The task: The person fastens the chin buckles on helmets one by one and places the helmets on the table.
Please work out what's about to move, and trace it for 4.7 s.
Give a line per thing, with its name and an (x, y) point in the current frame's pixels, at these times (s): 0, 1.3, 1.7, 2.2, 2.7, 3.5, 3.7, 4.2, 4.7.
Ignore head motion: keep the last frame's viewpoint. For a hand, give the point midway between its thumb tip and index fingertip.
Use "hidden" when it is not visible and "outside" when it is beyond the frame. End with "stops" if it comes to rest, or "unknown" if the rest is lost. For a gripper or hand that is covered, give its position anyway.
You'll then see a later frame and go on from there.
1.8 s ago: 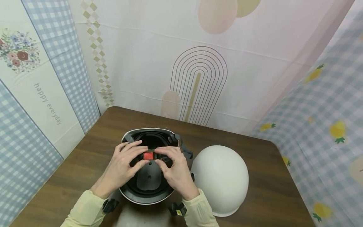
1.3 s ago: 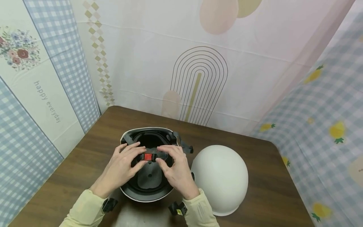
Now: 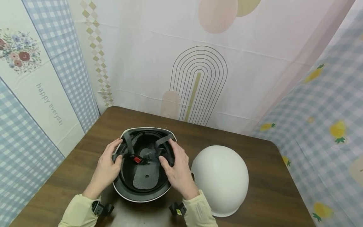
white helmet: (145, 165) (141, 161) (141, 158) (140, 158) (141, 157) (142, 156) (143, 156) stops
left hand: (123, 147) (117, 141) (114, 140) (113, 139) (114, 139) (118, 142) (120, 142) (123, 146) (123, 147)

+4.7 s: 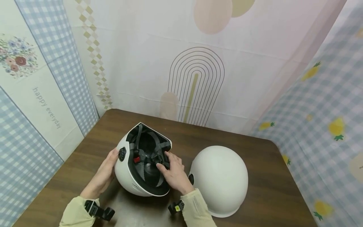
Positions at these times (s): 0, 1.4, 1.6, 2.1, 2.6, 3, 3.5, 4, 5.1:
right hand: (163, 157) (137, 164) (133, 166) (130, 165) (132, 162) (136, 158) (143, 155) (144, 154) (151, 150)

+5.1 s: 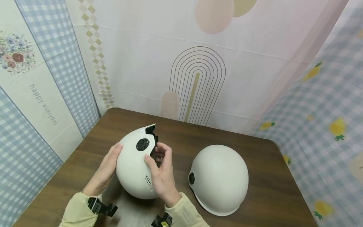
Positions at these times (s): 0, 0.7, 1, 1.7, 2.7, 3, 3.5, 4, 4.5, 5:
white helmet: (140, 162) (143, 162) (145, 162) (145, 163) (145, 162) (145, 163) (146, 163) stops
right hand: (152, 148) (158, 142) (161, 141) (164, 142) (168, 141) (169, 142) (171, 141) (173, 140) stops

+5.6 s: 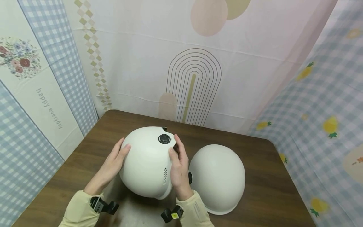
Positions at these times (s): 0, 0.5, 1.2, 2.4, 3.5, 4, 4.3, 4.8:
right hand: (175, 140) (177, 141) (178, 145) (179, 150) (176, 153) (170, 154) stops

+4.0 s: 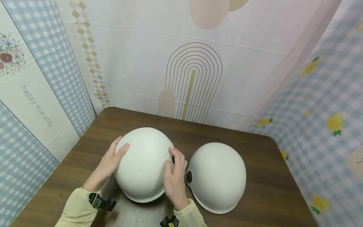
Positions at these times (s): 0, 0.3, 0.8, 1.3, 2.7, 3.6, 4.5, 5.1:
left hand: (125, 139) (125, 139) (126, 139) (128, 140) (131, 141) (129, 139) (170, 144) (185, 152)
right hand: (169, 154) (169, 154) (170, 155) (170, 156) (167, 156) (170, 155) (207, 147) (225, 150)

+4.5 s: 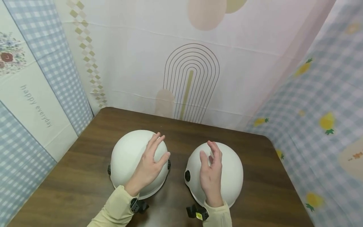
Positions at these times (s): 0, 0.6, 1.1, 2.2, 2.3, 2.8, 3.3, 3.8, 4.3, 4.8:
white helmet: (214, 176) (214, 176) (214, 176) (217, 175) (217, 175) (219, 175) (222, 178) (223, 175) (228, 172) (230, 171)
left hand: (169, 144) (183, 151) (181, 154) (206, 156) (209, 157) (216, 162) (218, 163) unknown
right hand: (206, 146) (223, 149) (243, 155) (246, 169) (247, 171) (247, 176) (250, 178) (256, 174) (259, 168) (257, 166)

